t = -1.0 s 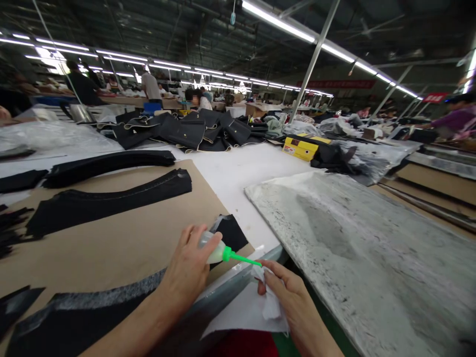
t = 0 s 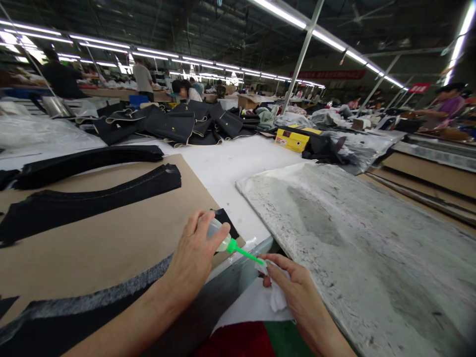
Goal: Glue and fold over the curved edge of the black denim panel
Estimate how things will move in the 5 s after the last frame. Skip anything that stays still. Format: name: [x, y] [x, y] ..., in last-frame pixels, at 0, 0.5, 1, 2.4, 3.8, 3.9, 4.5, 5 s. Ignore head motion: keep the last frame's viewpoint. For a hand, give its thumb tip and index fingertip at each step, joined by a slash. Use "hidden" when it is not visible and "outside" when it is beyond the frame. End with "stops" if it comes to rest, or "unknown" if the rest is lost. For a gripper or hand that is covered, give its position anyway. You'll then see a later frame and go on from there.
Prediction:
glue bottle with green nozzle: [220, 237] [168, 209] [151, 213] stops
white cloth: [259, 301] [235, 284] [146, 312] [232, 218] [169, 328] [184, 326] [197, 279] [187, 293]
left hand: [203, 243]/[227, 228] [173, 218]/[166, 200] [84, 291]/[102, 281] [65, 331]/[90, 311] [121, 326]/[147, 296] [127, 321]/[149, 294] [125, 324]/[151, 294] [131, 320]/[155, 288]
right hand: [264, 260]/[257, 261] [229, 253]/[232, 250] [130, 290]/[134, 297] [218, 222]/[227, 222] [146, 285]/[143, 293] [154, 281]/[151, 289] [175, 247]/[183, 252] [173, 266]/[174, 271]

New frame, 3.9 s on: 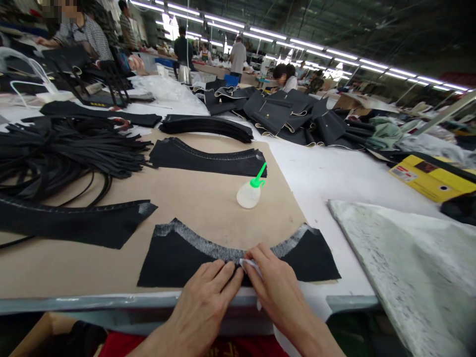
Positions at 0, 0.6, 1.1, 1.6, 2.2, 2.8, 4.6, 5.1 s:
glue bottle with green nozzle: [249, 193] [249, 193] [249, 193] [249, 193] [252, 195] [269, 204] hidden [346, 312]
white cloth: [281, 335] [307, 299] [281, 299] [329, 303] [330, 270] [349, 271] hidden hidden
left hand: [229, 285]/[244, 272] [222, 283]/[243, 271] [226, 283]/[248, 269] [211, 275]/[224, 257] [255, 198]/[252, 171] [292, 206]/[279, 191] [273, 280]/[280, 267] [360, 325]/[337, 290]
right hand: [248, 262]/[243, 266] [283, 247]/[283, 254] [266, 259]/[265, 265] [320, 246]/[318, 254] [328, 222]/[327, 230] [351, 221]/[344, 224] unknown

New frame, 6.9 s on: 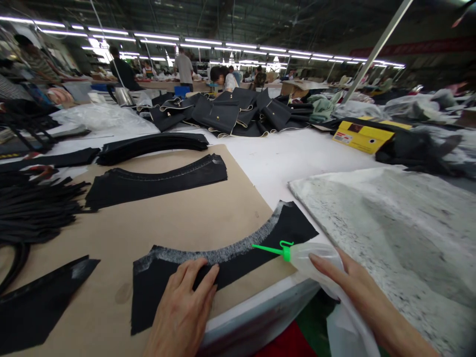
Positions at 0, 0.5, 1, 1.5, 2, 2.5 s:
glue bottle with green nozzle: [312, 259] [302, 261] [291, 264] [280, 267] [259, 260] [248, 260]
white cloth: [348, 322] [337, 319] [326, 316] [313, 313] [289, 313] [276, 311]
left hand: [207, 284]/[218, 267] [209, 285]/[218, 266] [208, 285]/[217, 267] [199, 282]/[210, 271] [185, 288]/[201, 276] [180, 298]/[195, 281]

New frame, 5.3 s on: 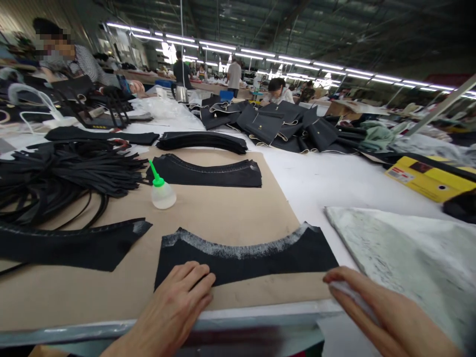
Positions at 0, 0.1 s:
right hand: [342, 283]/[327, 272] [343, 273]/[326, 256]

